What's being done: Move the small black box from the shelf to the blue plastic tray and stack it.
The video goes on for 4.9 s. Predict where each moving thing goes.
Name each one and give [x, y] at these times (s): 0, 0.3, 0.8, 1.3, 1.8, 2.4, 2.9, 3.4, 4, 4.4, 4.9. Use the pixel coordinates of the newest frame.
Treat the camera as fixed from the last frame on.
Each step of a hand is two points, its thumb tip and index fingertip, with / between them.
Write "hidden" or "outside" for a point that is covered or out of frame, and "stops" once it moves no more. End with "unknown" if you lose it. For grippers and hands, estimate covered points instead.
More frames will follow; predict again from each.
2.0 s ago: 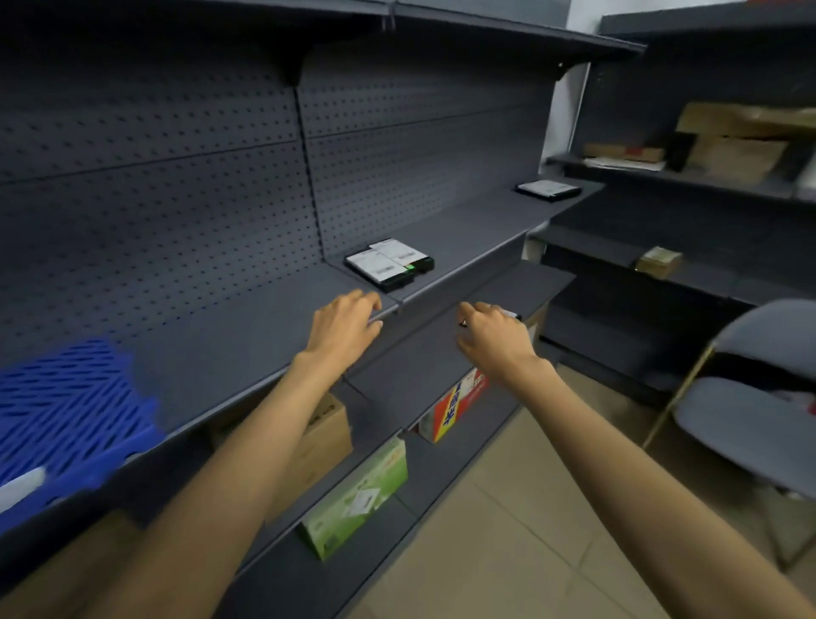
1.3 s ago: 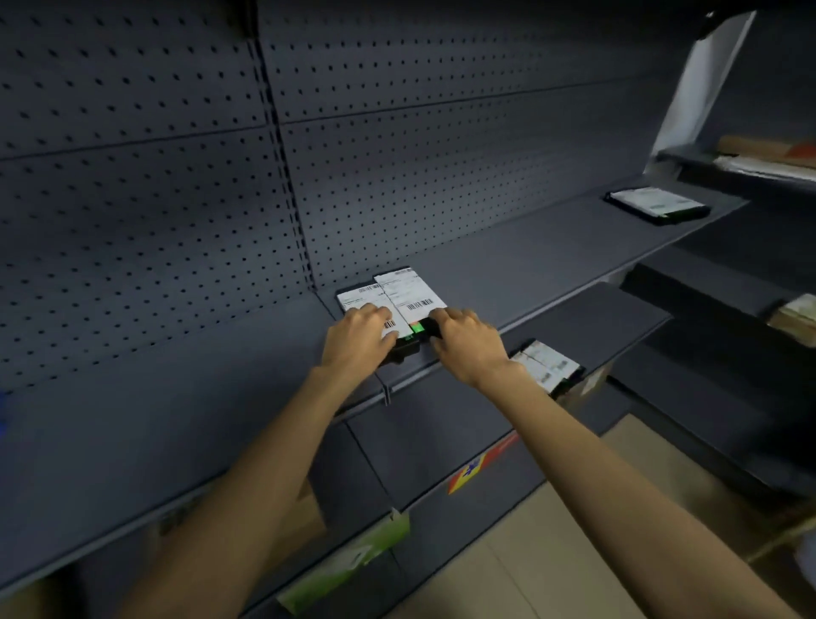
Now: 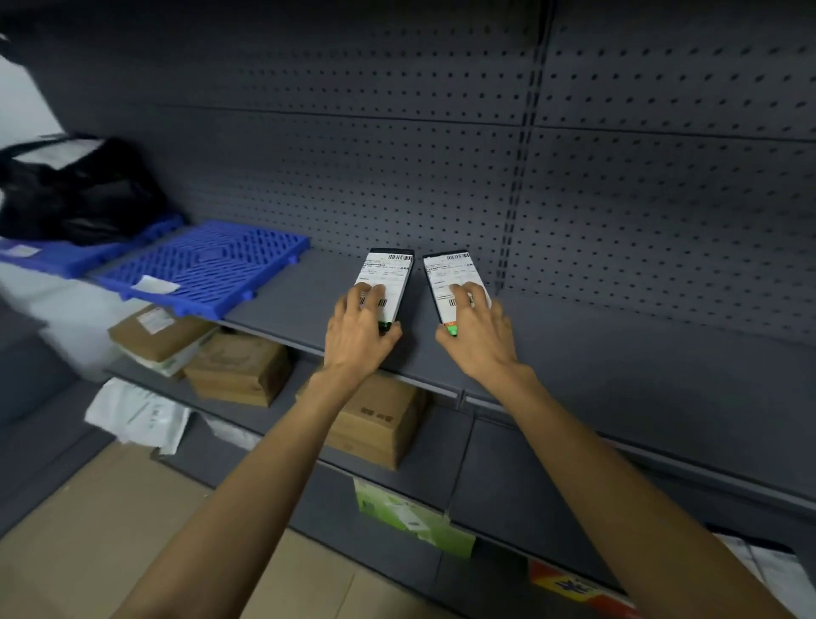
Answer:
small black box with white label: [381, 288] [261, 266] [124, 231] [161, 219] [171, 236] stops
small black box with white label: [456, 290] [334, 262] [195, 227] [214, 219] [212, 238] [211, 252] stops
left hand: [397, 324]/[378, 289] [276, 303]/[255, 271] [138, 264]/[118, 236] [168, 244]/[157, 220] [171, 260]/[170, 236] [204, 258]/[221, 240] [362, 363]/[387, 347] outside outside outside outside
right hand: [441, 325]/[456, 287] [318, 300]/[331, 260] [174, 259]/[190, 225] [195, 241]/[210, 217] [188, 258]/[210, 239] [234, 284]/[257, 274] [387, 455]/[425, 443] outside outside outside outside

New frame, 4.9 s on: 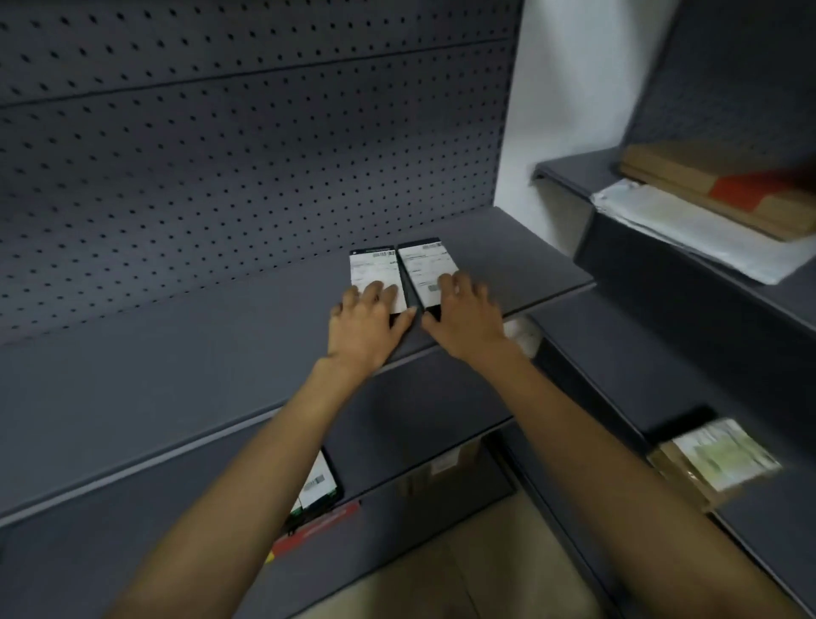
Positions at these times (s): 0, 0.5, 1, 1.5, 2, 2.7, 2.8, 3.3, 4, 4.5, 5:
small black box with white label: [377, 281] [338, 282] [46, 351] outside hidden hidden hidden hidden hidden hidden hidden
small black box with white label: [431, 272] [411, 267] [167, 310] outside hidden hidden hidden outside outside outside hidden
left hand: [412, 311]/[389, 288] [353, 313]/[317, 284] [79, 400]/[11, 378] outside unknown
right hand: [423, 313]/[444, 279] [403, 301]/[417, 268] [167, 359]/[179, 307] outside unknown

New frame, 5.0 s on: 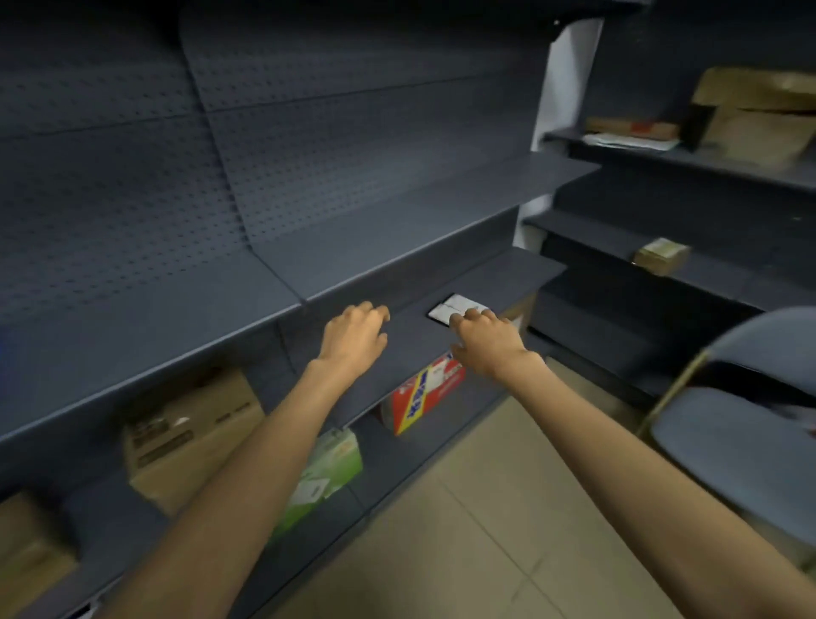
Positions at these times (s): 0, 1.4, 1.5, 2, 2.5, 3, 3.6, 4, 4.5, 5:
small black box with white label: [447, 315] [447, 315] [447, 315] [449, 316] [445, 325] [438, 341] [408, 431] [310, 545] outside outside
small black box with white label: [467, 306] [467, 306] [467, 306] [464, 304] [465, 308] [458, 317] [414, 376] [332, 428] [35, 393] outside
left hand: [383, 332]/[383, 315] [483, 314]/[473, 314] [484, 315]/[474, 314] [480, 318]/[463, 310] [474, 323]/[446, 319] [466, 341]/[437, 340] [449, 416]/[421, 439] [379, 500]/[331, 567] [55, 511]/outside outside
right hand: [457, 343]/[459, 322] [508, 299]/[502, 294] [508, 302]/[502, 298] [481, 321]/[472, 305] [477, 322]/[472, 300] [480, 326]/[466, 306] [447, 384]/[413, 360] [375, 446]/[319, 405] [99, 436]/[33, 365] outside

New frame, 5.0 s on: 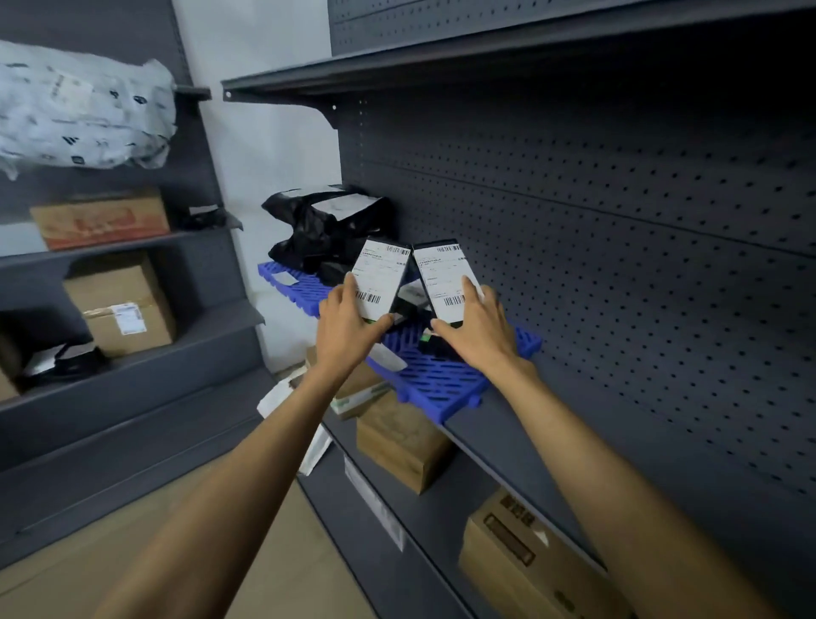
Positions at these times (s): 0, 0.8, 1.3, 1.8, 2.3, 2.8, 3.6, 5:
small black box with white label: [413, 296] [413, 296] [413, 296] [396, 303] [390, 308] [411, 302] hidden hidden
small black box with white label: [379, 278] [412, 276] [413, 268] [401, 269] [391, 271] [412, 268] [400, 262] [427, 276]
small black box with white label: [446, 281] [448, 281] [454, 290] [454, 290] [454, 290] [454, 290] [464, 295] [472, 301]
left hand: [391, 313]/[347, 274] [418, 278]/[415, 270] [403, 284]/[412, 272] [380, 294]/[395, 270] [367, 314]/[385, 280] [388, 307]/[409, 278] [404, 296]/[422, 281] [426, 339]/[444, 293]
right hand: [433, 318]/[470, 274] [419, 307]/[439, 270] [408, 306]/[420, 273] [403, 308]/[411, 276] [388, 322]/[399, 283] [409, 316]/[418, 281] [436, 314]/[461, 287] [445, 344]/[452, 304]

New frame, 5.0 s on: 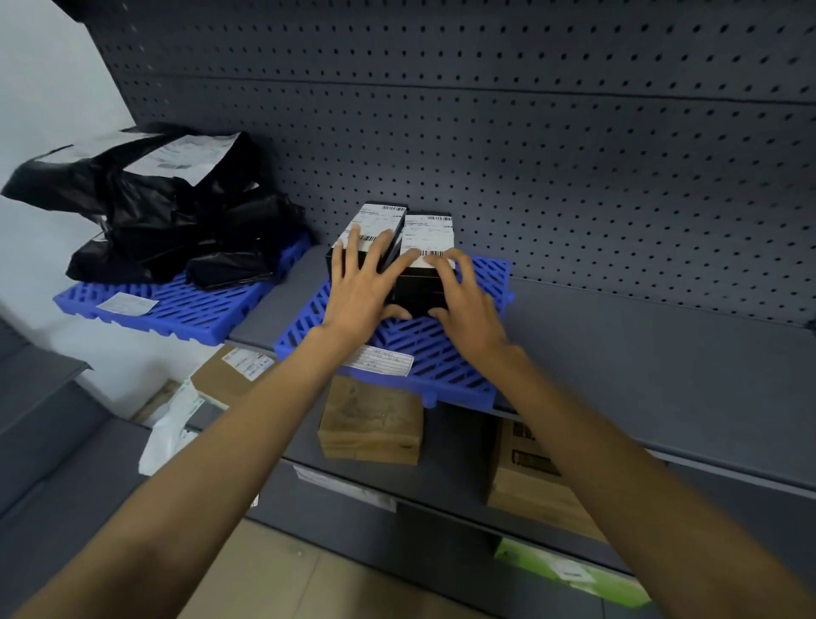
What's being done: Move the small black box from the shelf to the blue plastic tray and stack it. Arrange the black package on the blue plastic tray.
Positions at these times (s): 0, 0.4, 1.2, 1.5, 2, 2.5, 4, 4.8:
small black box with white label: [420, 306] [405, 296] [433, 302] stops
small black box with white label: [421, 291] [403, 279] [432, 287] stops
small black box with white label: [371, 234] [368, 233] [396, 236] stops
small black box with white label: [426, 246] [416, 240] [448, 242] [446, 241] [455, 243] stops
black plastic package with white label: [79, 170] [79, 170] [79, 170] [79, 170] [89, 169] [131, 172] [108, 174] [140, 179]
black plastic package with white label: [181, 179] [181, 179] [181, 179] [181, 179] [182, 170] [206, 167] [214, 160] [214, 160]
left hand: [409, 315]/[410, 249] [386, 296]/[375, 232] [401, 259]/[396, 239] [340, 254]/[343, 219] [52, 217]/[51, 154] [67, 208]/[68, 152] [70, 230]/[28, 154] [115, 268]/[56, 183]
right hand: [435, 312]/[429, 260] [413, 304]/[413, 255] [442, 291]/[439, 247] [408, 250]/[400, 224] [147, 215]/[141, 159] [174, 209]/[128, 143] [112, 207]/[63, 144] [111, 224]/[69, 157]

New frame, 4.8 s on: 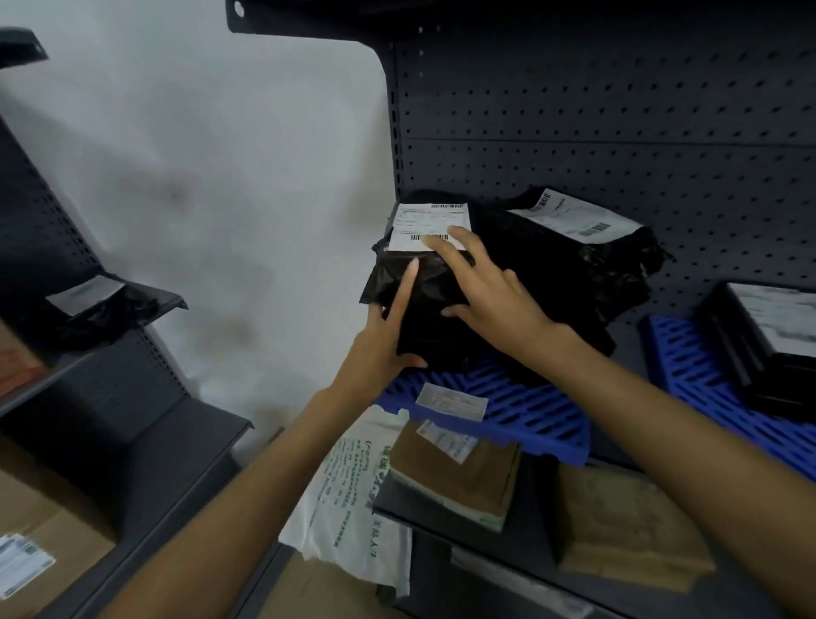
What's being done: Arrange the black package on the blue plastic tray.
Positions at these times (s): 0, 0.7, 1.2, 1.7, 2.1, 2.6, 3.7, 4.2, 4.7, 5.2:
black plastic package with white label: [423, 249] [431, 236] [424, 233] [421, 234] [421, 234] [421, 234] [421, 234] [428, 233] [427, 232] [459, 259]
black plastic package with white label: [574, 239] [574, 239] [600, 243] [595, 245] [600, 245] [582, 255] [546, 250] [530, 252] [527, 250] [577, 278]
left hand: [425, 354]/[412, 265] [426, 331]/[407, 250] [488, 309]/[480, 232] [643, 314]/[631, 251] [631, 310]/[630, 256] [581, 326]/[566, 272] [495, 349]/[505, 257] [449, 338]/[431, 242] [445, 337]/[432, 243] [566, 381]/[568, 296]
right hand: [451, 309]/[431, 236] [450, 295]/[431, 223] [510, 253]/[507, 192] [634, 301]/[625, 237] [623, 325]/[615, 238] [581, 343]/[583, 251] [546, 358]/[551, 256] [544, 354]/[516, 260] [542, 352]/[512, 258] [629, 414]/[630, 333]

